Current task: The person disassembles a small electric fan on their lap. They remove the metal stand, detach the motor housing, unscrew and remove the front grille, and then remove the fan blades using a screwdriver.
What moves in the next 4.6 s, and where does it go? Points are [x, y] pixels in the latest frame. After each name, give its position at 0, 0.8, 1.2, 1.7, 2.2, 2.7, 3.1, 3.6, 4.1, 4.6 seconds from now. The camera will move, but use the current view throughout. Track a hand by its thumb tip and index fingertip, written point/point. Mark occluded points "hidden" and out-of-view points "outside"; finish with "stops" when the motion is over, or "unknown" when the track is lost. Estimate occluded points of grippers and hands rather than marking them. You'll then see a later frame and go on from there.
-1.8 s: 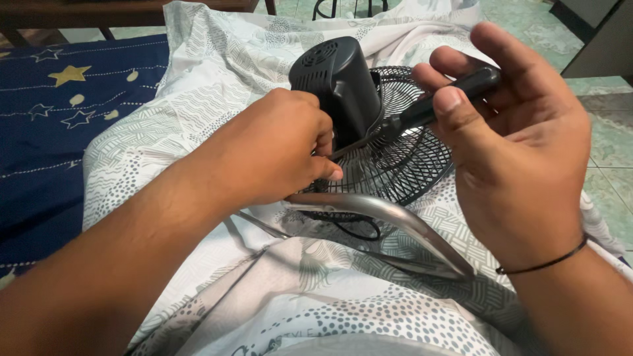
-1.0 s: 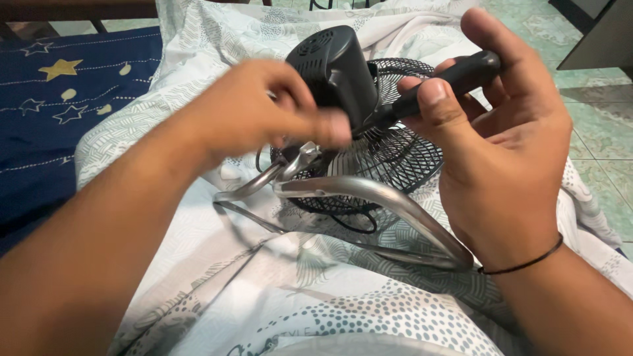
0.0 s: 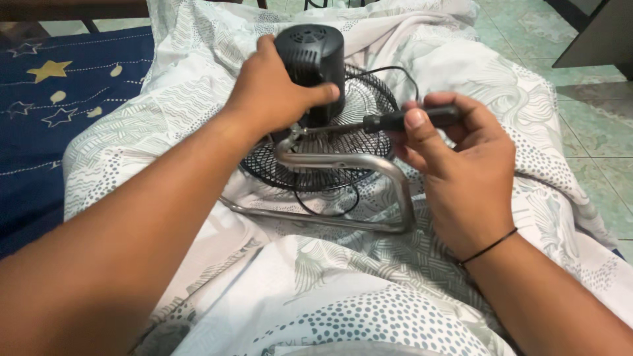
black-handled screwdriver: [384, 122] [385, 117] [381, 130] [378, 129] [378, 130] [378, 135] [371, 131] [374, 135] [376, 136] [375, 143]
chrome tube fan stand: [331, 173] [324, 162] stops
left hand: [328, 96]/[271, 49] [298, 138]/[316, 116] [292, 137]/[311, 114] [294, 135]/[315, 108] [274, 91]/[293, 87] [271, 111]/[279, 102] [268, 118]/[277, 111] [294, 144]/[300, 136] [301, 130]/[313, 123] [295, 136]/[311, 129]
right hand: [417, 115]/[426, 102] [426, 114]/[429, 83] [406, 123]/[393, 113] [377, 143]/[380, 124] [367, 139]/[377, 132] [369, 144]/[378, 137] [362, 141]/[381, 134] [352, 141]/[372, 129] [357, 144]/[377, 134] [383, 160]/[384, 141]

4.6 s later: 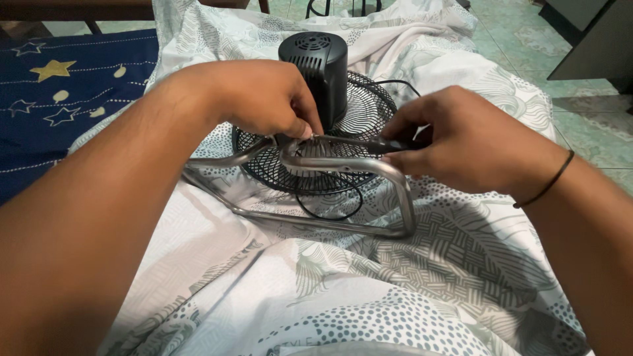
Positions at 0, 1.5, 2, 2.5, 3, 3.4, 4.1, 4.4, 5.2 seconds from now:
black-handled screwdriver: [379, 145] [370, 132] [371, 136] [383, 144] [385, 119] [346, 108] [339, 118] [340, 123] [329, 119]
left hand: [300, 137]/[316, 130] [298, 134]/[315, 124] [301, 140]/[310, 130] [309, 149]/[303, 137] [301, 142]/[307, 128] [305, 144]/[291, 117] [300, 147]/[285, 122] stops
right hand: [387, 163]/[387, 144] [375, 137]/[399, 144] [371, 140]/[395, 141] [371, 158]/[380, 141] [343, 136]/[363, 163] [315, 124]/[325, 145] [306, 146]/[316, 148] [307, 135]/[313, 147] [314, 135]/[320, 161]

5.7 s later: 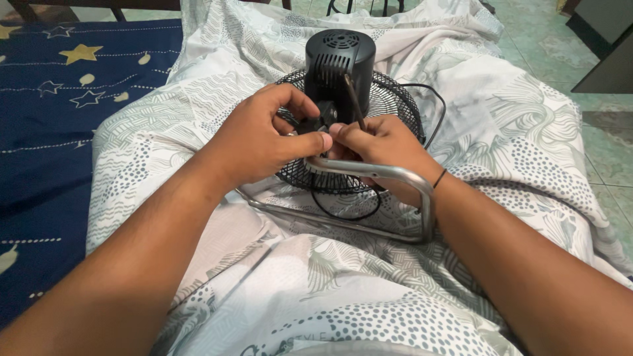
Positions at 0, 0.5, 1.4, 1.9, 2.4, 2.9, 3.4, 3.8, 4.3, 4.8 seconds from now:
black-handled screwdriver: [361, 123] [354, 127] [361, 126] [361, 131] [359, 135] [377, 128] [369, 130] [377, 128] [368, 136] [365, 135]
left hand: [324, 146]/[308, 122] [310, 127]/[310, 120] [309, 136]/[319, 119] stops
right hand: [337, 130]/[335, 150] [326, 135]/[332, 156] [332, 129]/[338, 154] [333, 148]/[343, 145] [331, 143]/[337, 151] [343, 135]/[360, 127] [335, 141]/[346, 138] [346, 138]/[359, 130] [335, 145]/[344, 140] [334, 140]/[343, 157]

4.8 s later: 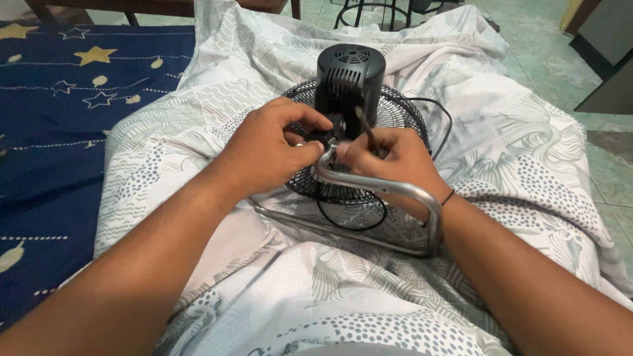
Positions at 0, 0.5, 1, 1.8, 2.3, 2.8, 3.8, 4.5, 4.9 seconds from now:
black-handled screwdriver: [375, 146] [384, 142] [382, 141] [405, 140] [399, 127] [232, 76] [224, 112] [416, 97] [386, 119]
chrome tube fan stand: [359, 183] [358, 182] [356, 171] [356, 171] [356, 171] [356, 171] [356, 171] [346, 160] [351, 159]
small silver bolt: [335, 147] [339, 141] [345, 140] [351, 132] [343, 130] [230, 120] hidden hidden hidden
left hand: [321, 149]/[326, 129] [322, 149]/[327, 127] [306, 140]/[314, 117] [341, 139]/[340, 92] [214, 126]/[216, 105] [151, 119]/[150, 100] [160, 126]/[150, 106] [230, 120]/[231, 140] [305, 141]/[294, 138]
right hand: [344, 150]/[352, 168] [354, 141]/[349, 156] [356, 144]/[352, 157] [372, 135]/[367, 145] [359, 127]/[360, 138] [241, 112]/[247, 110] [229, 133]/[232, 132] [383, 111]/[378, 118] [357, 124]/[356, 130]

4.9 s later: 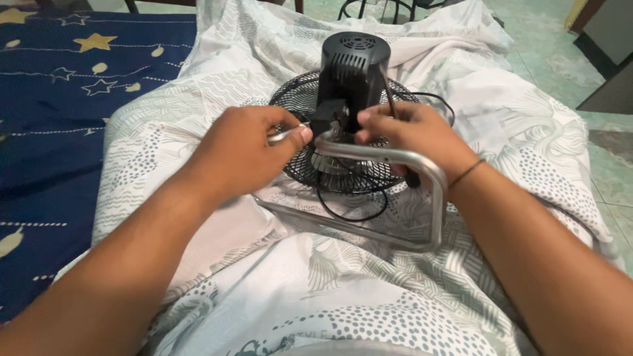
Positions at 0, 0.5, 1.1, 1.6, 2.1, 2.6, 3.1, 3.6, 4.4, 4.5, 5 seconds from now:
small black electric fan: [350, 106] [356, 109] [351, 111] [353, 112] [353, 112] [353, 112] [355, 114] [328, 77] [179, 58] [181, 60] [204, 73]
black-handled screwdriver: [394, 115] [389, 92] [392, 102] [408, 160] [396, 145] [379, 81] [530, 168] [607, 137] [411, 129] [409, 124] [411, 123]
chrome tube fan stand: [356, 154] [355, 155] [331, 153] [295, 140] [277, 200] [265, 158] [467, 110] [490, 111] [360, 132] [357, 131] [365, 124]
left hand: [311, 134]/[300, 131] [315, 124]/[305, 118] [276, 80]/[262, 73] [229, 69]/[231, 61] [210, 114]/[214, 111] [167, 68]/[168, 46] [383, 77]/[325, 30] [299, 20]/[296, 21] [75, 33]/[101, 10] [81, 42]/[106, 9] [116, 39]/[136, 28]
right hand: [364, 118]/[362, 125] [348, 100]/[360, 125] [361, 105]/[367, 133] [374, 148]/[344, 173] [359, 152]/[334, 164] [328, 93]/[327, 109] [554, 88]/[527, 89] [581, 111]/[555, 106] [391, 133]/[389, 141] [392, 133]/[390, 144] [396, 142]/[412, 140]

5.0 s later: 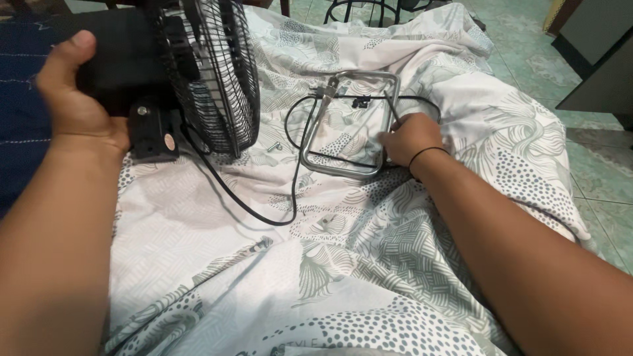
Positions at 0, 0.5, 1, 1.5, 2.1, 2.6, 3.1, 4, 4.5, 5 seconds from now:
small black electric fan: [178, 74] [226, 81] [290, 90] [298, 96] [304, 99] [298, 101] [283, 93] [311, 101] [309, 100] [270, 76]
black-handled screwdriver: [396, 121] [398, 122] [402, 139] [439, 112] [302, 176] [298, 190] [304, 181] [359, 140] [367, 157] [360, 141]
chrome tube fan stand: [349, 124] [348, 129] [373, 170] stops
left hand: [81, 40]/[104, 27] [153, 54]/[162, 41] [229, 45]/[229, 50] [274, 65]/[220, 63] [283, 67]/[226, 62] [266, 87]/[224, 73] [259, 86]/[203, 90] [330, 58]/[230, 38] [321, 78]/[242, 45] [192, 82]/[233, 74]
right hand: [382, 140]/[397, 138] [381, 136]/[395, 139] [391, 94]/[369, 116] [399, 96]/[400, 104] [267, 179]/[298, 199] [273, 191]/[303, 195] [283, 182]/[295, 169] [342, 137]/[336, 149] [329, 140]/[326, 163] [312, 135]/[297, 112]

